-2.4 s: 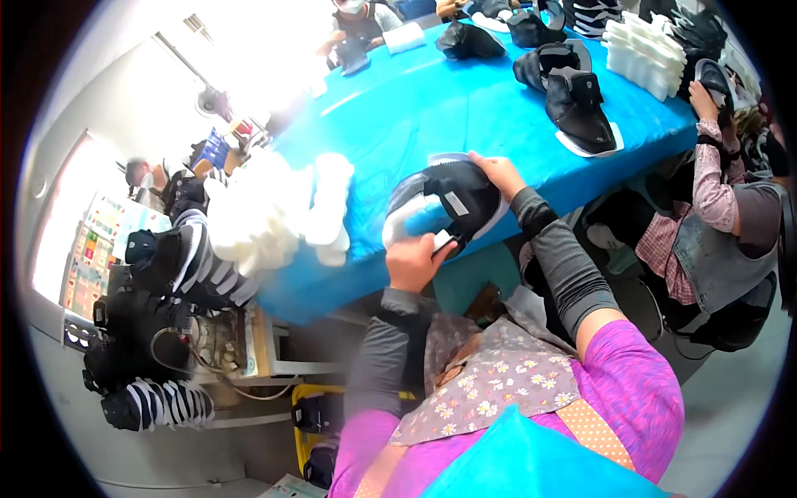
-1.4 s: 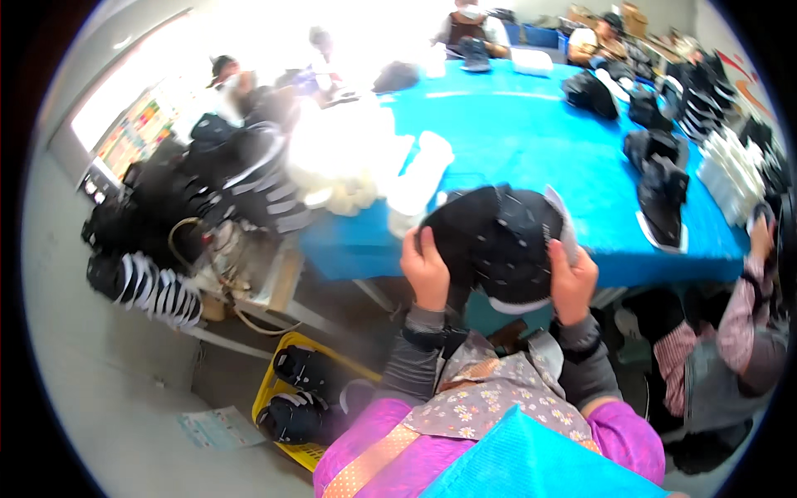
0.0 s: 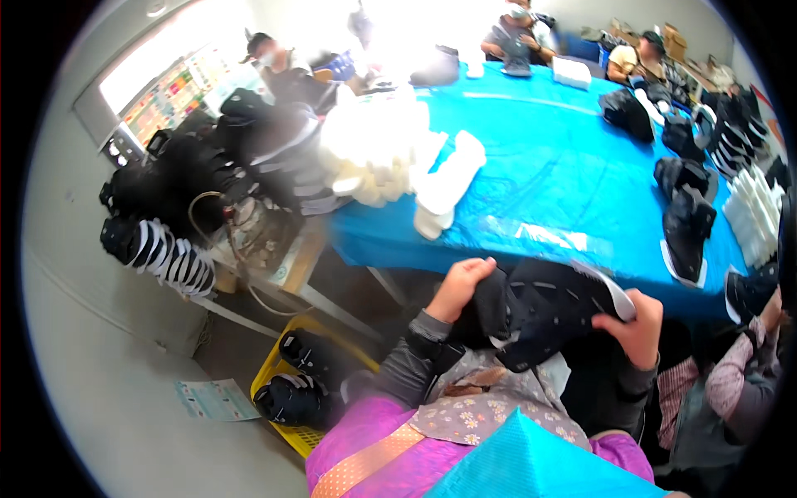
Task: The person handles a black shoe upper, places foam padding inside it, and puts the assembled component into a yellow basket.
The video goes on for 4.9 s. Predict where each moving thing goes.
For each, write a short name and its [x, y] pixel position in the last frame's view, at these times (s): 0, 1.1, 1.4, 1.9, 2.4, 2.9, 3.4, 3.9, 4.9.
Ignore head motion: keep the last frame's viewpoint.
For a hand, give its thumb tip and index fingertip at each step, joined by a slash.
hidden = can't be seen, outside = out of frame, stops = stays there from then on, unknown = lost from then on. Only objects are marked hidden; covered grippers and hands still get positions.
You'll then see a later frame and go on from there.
black shoe upper with foam padding: [545, 309] [623, 313] [606, 295] [615, 288] [618, 311] [616, 329] [565, 292] [555, 310] [684, 304]
left hand: [492, 262]/[498, 273] [518, 271]/[539, 271] [529, 281]/[529, 282] [539, 312]/[536, 326] [511, 389]/[537, 331] [541, 387]/[554, 387] [542, 333]/[580, 340] [562, 358]/[598, 372] [528, 349]/[548, 335]
right hand: [601, 313]/[625, 311] [704, 302]/[694, 280] [703, 303]/[692, 282] [710, 313]/[705, 284] [701, 308]/[692, 289] [675, 314]/[661, 294] [614, 313]/[619, 310] [579, 352]/[574, 328] [688, 322]/[701, 321]

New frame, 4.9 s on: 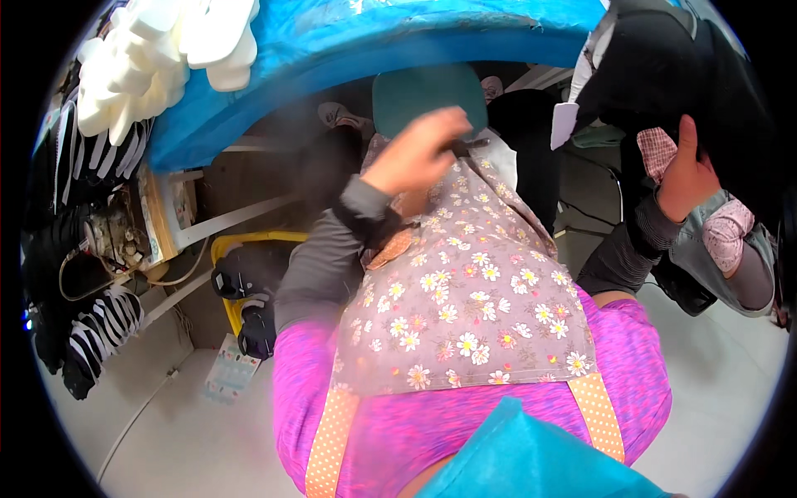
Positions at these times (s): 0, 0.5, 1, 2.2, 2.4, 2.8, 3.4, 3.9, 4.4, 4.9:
black shoe upper with foam padding: [666, 81] [659, 115] [634, 104] [555, 111] [554, 108] [561, 116] [599, 135] [568, 109] [430, 127] [410, 119]
small dark hand tool: hidden [454, 120] [445, 131] [446, 126] [446, 125] [438, 112] [421, 119] [429, 120] hidden hidden
left hand: [447, 152]/[468, 125] [454, 121]/[450, 118] [445, 135]/[442, 130] [449, 139]/[448, 131] [450, 131]/[447, 124] [440, 125]/[437, 117] [430, 127]/[427, 122] [434, 130]/[432, 124] [439, 201]/[404, 161] [388, 172]/[401, 149]
right hand: [680, 110]/[691, 110] [649, 135]/[666, 129] [624, 128]/[635, 119] [555, 156]/[584, 111] [557, 153]/[582, 113] [559, 169]/[579, 137] [595, 172]/[609, 159] [570, 157]/[602, 121] [477, 147]/[467, 138] [448, 154]/[443, 140]

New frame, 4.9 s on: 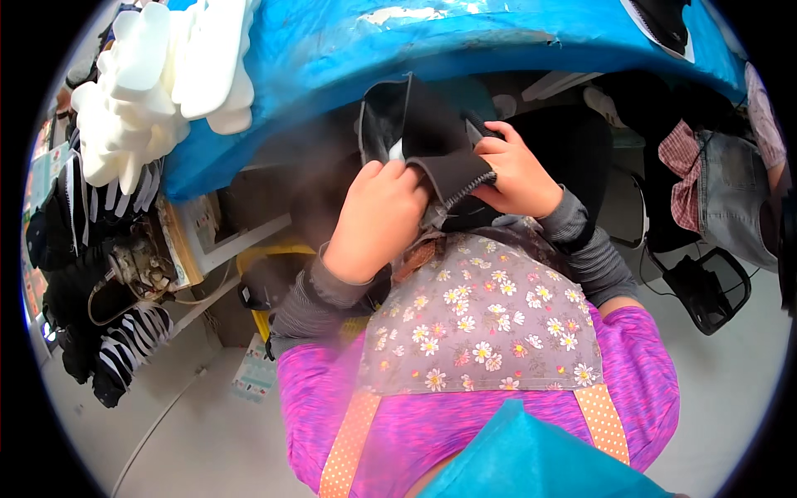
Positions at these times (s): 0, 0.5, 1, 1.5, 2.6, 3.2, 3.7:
black shoe upper with foam padding: [430, 156] [457, 154] [467, 149] [456, 153] [454, 156] [459, 152] [460, 151]
left hand: [409, 215]/[422, 191] [447, 181]/[449, 150] [456, 144]/[448, 123] [444, 157]/[448, 135] [446, 155]/[444, 138] [452, 149]/[449, 128] [457, 142]/[453, 124]
right hand: [472, 192]/[467, 179] [484, 178]/[483, 160] [473, 147]/[467, 144] [466, 149]/[463, 145] [465, 149]/[466, 148] [467, 145]/[464, 141] [468, 144]/[464, 141]

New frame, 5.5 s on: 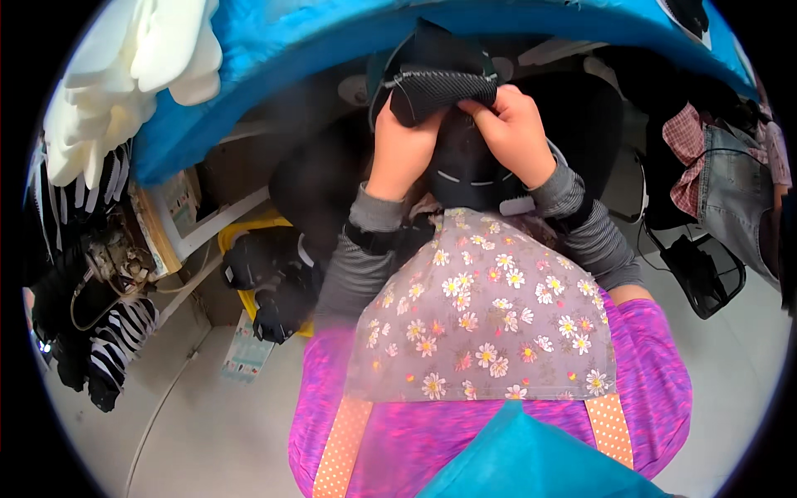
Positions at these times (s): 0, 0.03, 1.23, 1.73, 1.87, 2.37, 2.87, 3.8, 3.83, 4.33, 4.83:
black shoe upper with foam padding: [451, 112] [450, 111] [456, 109] [459, 118] [457, 112] [470, 119] [459, 121] [454, 114] [460, 113] [493, 109] [480, 108]
left hand: [446, 104]/[444, 86] [446, 104]/[444, 86] [459, 96]/[437, 83] [418, 100]/[435, 116] [398, 110]/[417, 119] [436, 177]/[429, 164] [365, 123]/[352, 117] [424, 130]/[412, 119] [434, 128]/[421, 116] [463, 55]/[437, 63] [468, 52]/[435, 62]
right hand: [464, 104]/[464, 107] [464, 102]/[465, 105] [459, 93]/[458, 84] [536, 148]/[520, 166] [523, 135]/[492, 134] [512, 130]/[481, 118] [499, 160]/[481, 129] [538, 141]/[493, 125] [548, 143]/[499, 126] [518, 151]/[493, 115] [509, 140]/[481, 112]

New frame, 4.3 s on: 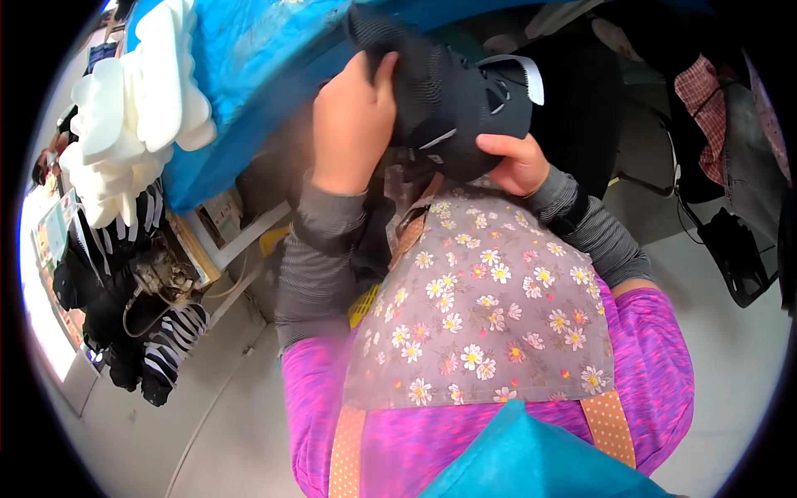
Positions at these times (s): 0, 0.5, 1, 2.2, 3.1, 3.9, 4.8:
left hand: [395, 58]/[378, 71] [415, 48]/[392, 65] [408, 66]/[386, 83] [411, 60]/[398, 77] [419, 53]/[409, 73] [408, 51]/[398, 73] [383, 59]/[390, 80]
right hand: [483, 136]/[457, 104] [478, 125]/[450, 101] [472, 135]/[452, 109] [472, 127]/[449, 106] [484, 120]/[456, 103] [477, 122]/[452, 101] [465, 129]/[451, 109]

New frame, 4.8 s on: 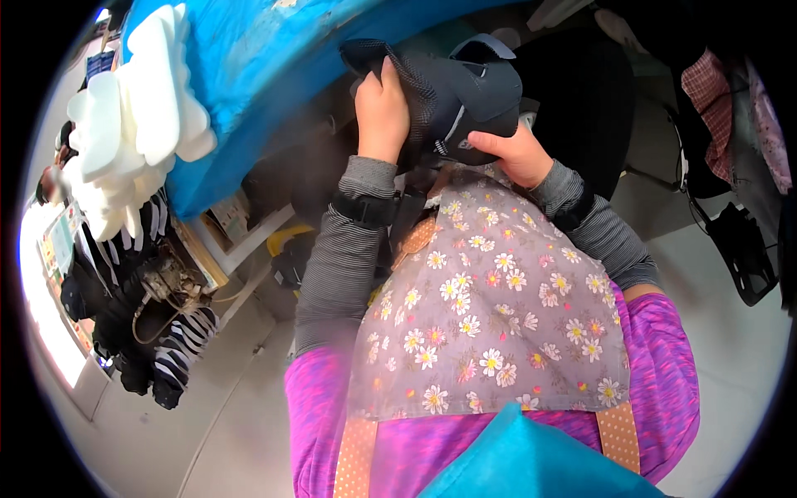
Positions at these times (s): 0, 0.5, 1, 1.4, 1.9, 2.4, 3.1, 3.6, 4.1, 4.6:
black shoe upper with foam padding: [446, 102] [426, 109] [427, 117] [448, 106] [465, 109] [460, 112] stops
left hand: [389, 60]/[396, 81] [309, 74]/[347, 88] [392, 101]/[390, 99] [404, 46]/[392, 70] [428, 48]/[407, 70] [424, 44]/[408, 63] [421, 43]/[408, 62] [422, 47]/[403, 65] [414, 43]/[406, 59] [425, 42]/[414, 58]
right hand: [475, 131]/[460, 110] [488, 121]/[468, 102] [489, 136]/[469, 106] [479, 119]/[467, 101] [503, 119]/[481, 95] [487, 122]/[467, 101] [482, 127]/[465, 108] [487, 121]/[469, 106] [484, 117]/[468, 101] [486, 123]/[468, 105]

